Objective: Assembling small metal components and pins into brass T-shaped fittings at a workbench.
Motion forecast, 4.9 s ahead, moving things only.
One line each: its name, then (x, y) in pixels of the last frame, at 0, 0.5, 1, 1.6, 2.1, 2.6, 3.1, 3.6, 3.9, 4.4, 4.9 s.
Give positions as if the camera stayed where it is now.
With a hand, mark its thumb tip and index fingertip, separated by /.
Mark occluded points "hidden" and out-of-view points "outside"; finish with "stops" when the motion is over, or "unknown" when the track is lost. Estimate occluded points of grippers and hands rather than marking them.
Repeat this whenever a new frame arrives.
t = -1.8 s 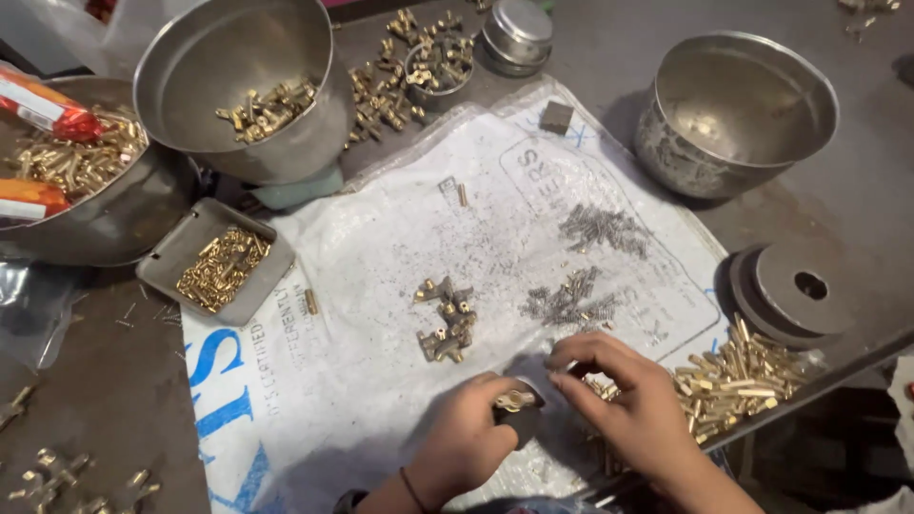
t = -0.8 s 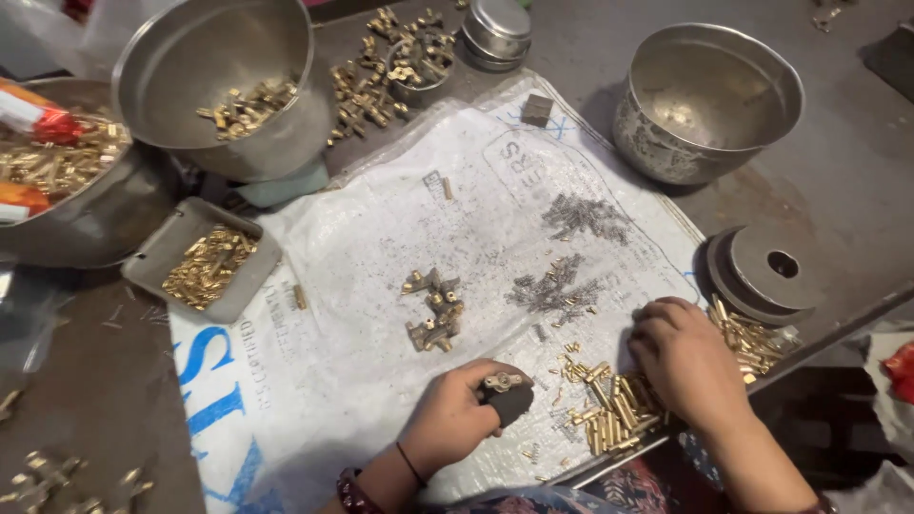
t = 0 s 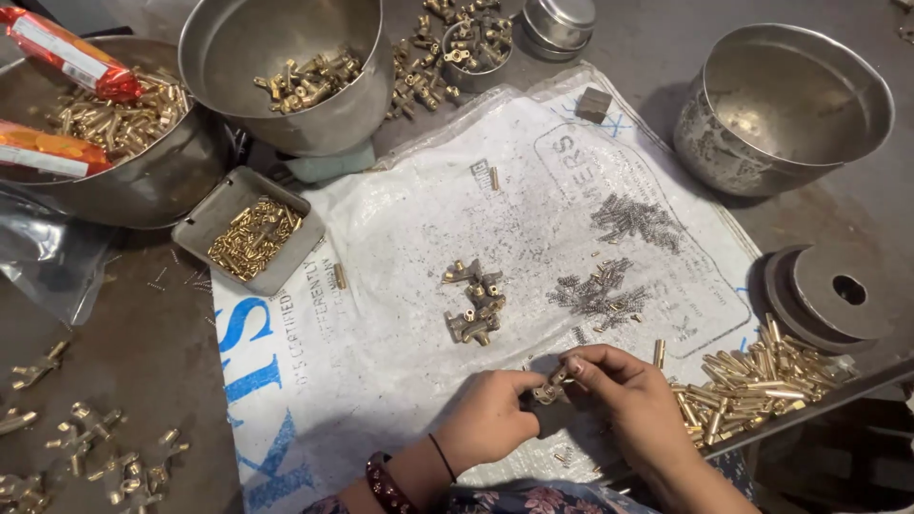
brass T-shaped fitting: (550, 390) (547, 390) (531, 389) (511, 388) (518, 397) hidden hidden hidden hidden hidden hidden
brass T-shaped fitting: (461, 273) (461, 273) (461, 273) (461, 273) (461, 273) (461, 273) (472, 355) (542, 387) (532, 390) (529, 379) (557, 419)
left hand: (544, 421)/(553, 399) (541, 417)/(548, 407) (539, 385)/(553, 407) (517, 338)/(527, 368) (521, 351)/(533, 387) (502, 356)/(508, 401) (491, 385)/(495, 351) (550, 413)/(569, 395) (542, 416)/(560, 402) (543, 404)/(556, 384) (557, 444)/(569, 419)
right hand: (577, 367)/(565, 366) (570, 377)/(558, 372) (610, 338)/(610, 320) (542, 390)/(536, 372) (541, 400)/(536, 374) (509, 283)/(513, 265) (492, 348)/(504, 318) (615, 369)/(609, 347) (607, 349)/(602, 326) (585, 455)/(574, 428) (579, 422)/(588, 417)

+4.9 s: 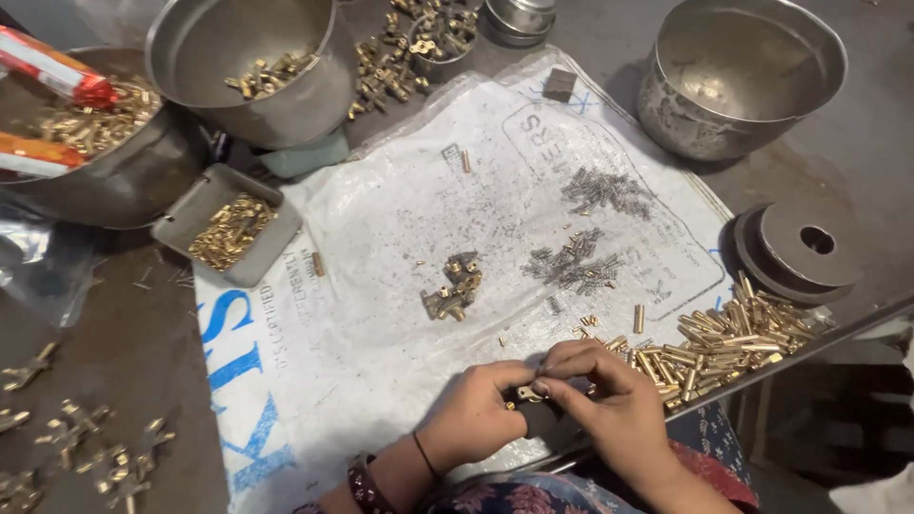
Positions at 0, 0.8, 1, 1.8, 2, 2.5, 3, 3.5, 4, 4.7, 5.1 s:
brass T-shaped fitting: (530, 393) (537, 399) (530, 410) (474, 382) (472, 389) (471, 376) (483, 385) hidden hidden hidden hidden
brass T-shaped fitting: hidden hidden hidden hidden hidden (465, 268) (465, 268) (465, 268) (476, 367) (496, 388) (499, 395)
cylindrical brass pin: hidden (565, 385) (549, 396) hidden hidden hidden hidden hidden hidden hidden hidden
left hand: (528, 415)/(540, 391) (537, 432)/(550, 402) (531, 436)/(547, 415) (473, 352)/(501, 385) (473, 342)/(498, 376) (462, 341)/(494, 382) (476, 346)/(497, 377) (503, 374)/(518, 415) (486, 383)/(474, 325) (505, 411)/(508, 389) (495, 421)/(508, 384)
right hand: (546, 390)/(553, 384) (584, 397)/(567, 374) (566, 394)/(549, 390) (561, 377)/(558, 360) (561, 343)/(556, 324) (511, 353)/(509, 338) (504, 398)/(506, 379) (495, 303)/(498, 291) (510, 354)/(507, 344) (631, 333)/(642, 316) (525, 399)/(526, 377)

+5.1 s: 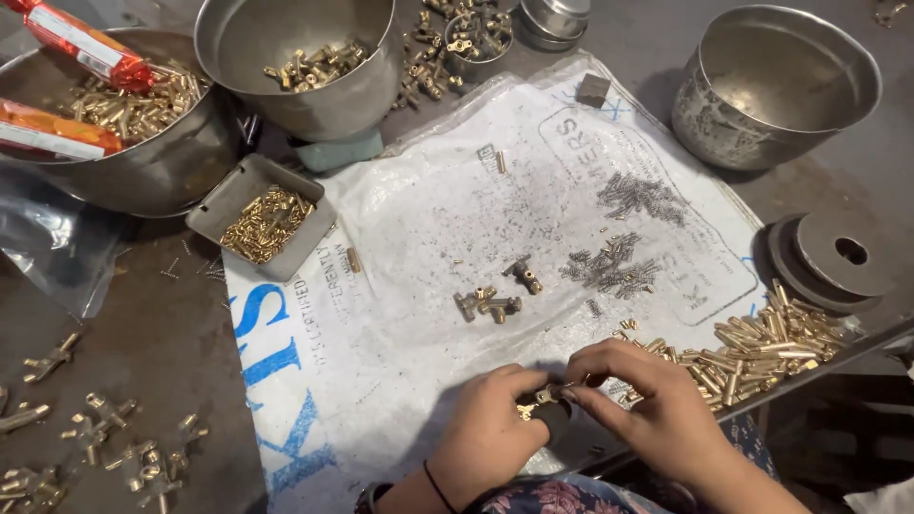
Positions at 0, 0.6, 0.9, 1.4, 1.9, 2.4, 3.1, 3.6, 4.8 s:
brass T-shaped fitting: (544, 395) (536, 383) (544, 397) (547, 404) (535, 398) (523, 392) (530, 413) hidden hidden
brass T-shaped fitting: (471, 303) (471, 303) (471, 303) (471, 303) (471, 303) (471, 303) (471, 303) (471, 303) (602, 422)
left hand: (545, 421)/(554, 384) (552, 401)/(559, 379) (548, 427)/(554, 402) (562, 428)/(574, 414) (552, 381)/(565, 409) (520, 347)/(544, 394) (533, 368)/(550, 393) (297, 361)/(278, 349) (595, 443)/(598, 367)
right hand: (575, 400)/(576, 377) (642, 353)/(652, 331) (595, 392)/(582, 374) (571, 402)/(568, 389) (663, 293)/(662, 281) (637, 319)/(639, 307) (555, 407)/(560, 385) (649, 367)/(657, 353) (617, 423)/(615, 402)

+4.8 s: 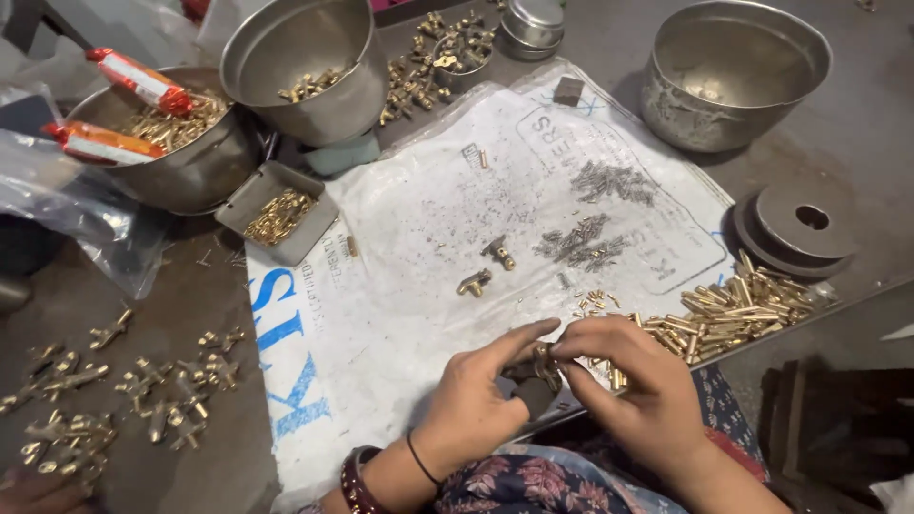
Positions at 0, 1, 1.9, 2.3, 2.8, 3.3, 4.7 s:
brass T-shaped fitting: (541, 360) (412, 309) (523, 353) (530, 364) (520, 356) (510, 348) hidden
left hand: (547, 388)/(553, 325) (428, 330)/(439, 302) (539, 378)/(559, 364) (533, 393)/(546, 367) (544, 364)/(552, 405) (516, 327)/(526, 377) (483, 350)/(498, 352)
right hand: (568, 372)/(564, 352) (467, 464)/(461, 454) (610, 319)/(612, 304) (559, 357)/(556, 348) (555, 382)/(546, 364) (605, 298)/(605, 284) (641, 301)/(640, 291)

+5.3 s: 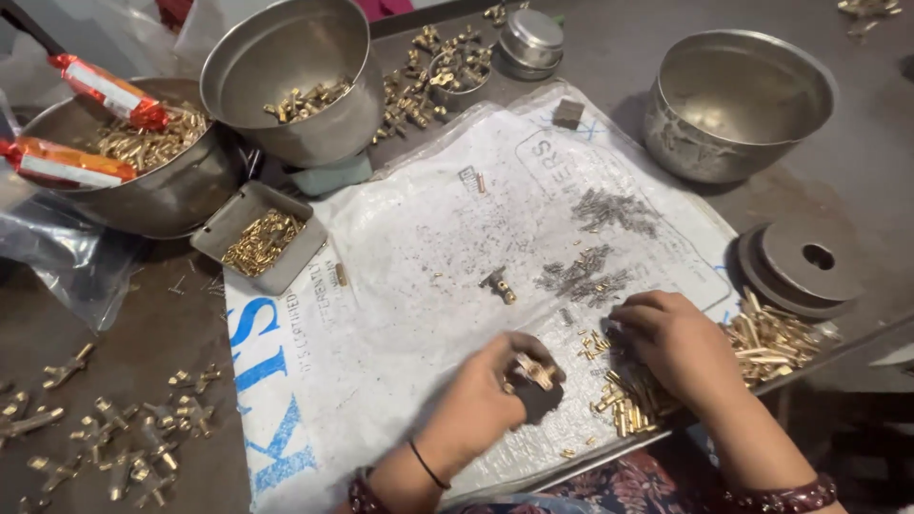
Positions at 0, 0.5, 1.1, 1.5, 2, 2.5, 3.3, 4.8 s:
brass T-shaped fitting: (533, 371) (540, 408) (532, 395) (521, 395) (536, 408) (523, 401) (502, 390) hidden
left hand: (555, 391)/(551, 362) (543, 434)/(558, 408) (541, 423)/(542, 401) (534, 417)/(541, 405) (536, 433)/(545, 414) (545, 402)/(542, 433) (495, 345)/(528, 404) (493, 363)/(513, 376)
right hand: (628, 329)/(623, 313) (609, 338)/(620, 321) (577, 384)/(568, 382) (648, 332)/(651, 307) (562, 400)/(556, 397) (548, 426)/(545, 401) (577, 337)/(577, 323) (521, 305)/(515, 275)

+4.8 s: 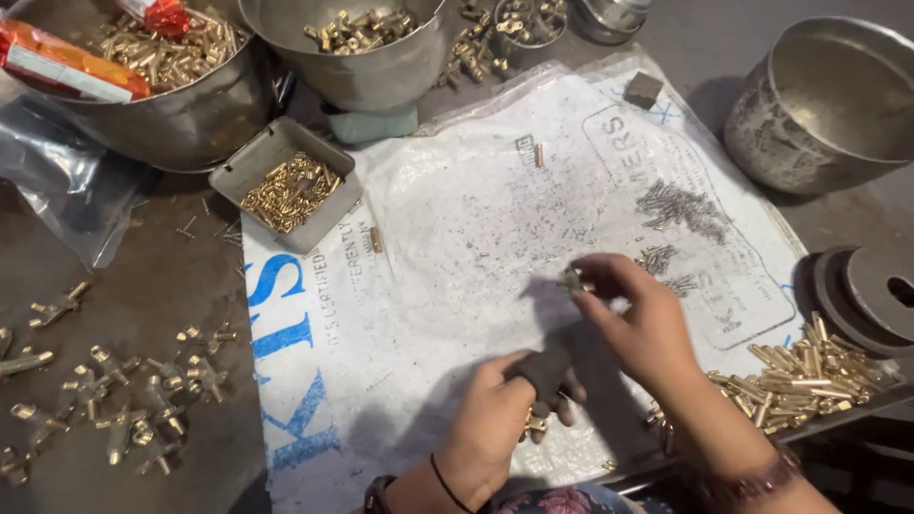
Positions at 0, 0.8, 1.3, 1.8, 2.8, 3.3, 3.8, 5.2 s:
brass T-shaped fitting: (574, 280) (196, 331) (659, 413) (623, 391) (599, 395) (598, 399) (592, 391) (581, 402)
left hand: (549, 364)/(569, 380) (205, 360)/(182, 319) (640, 434)/(654, 401) (635, 411)/(638, 390) (578, 420)/(598, 403) (600, 422)/(605, 406) (589, 361)/(598, 407) (579, 374)/(594, 411)
right hand: (579, 301)/(575, 267) (677, 350)/(676, 332) (672, 422)/(676, 406) (754, 352)/(767, 336) (625, 383)/(609, 364) (629, 394)/(640, 352) (690, 335)/(685, 317) (594, 414)/(604, 404)

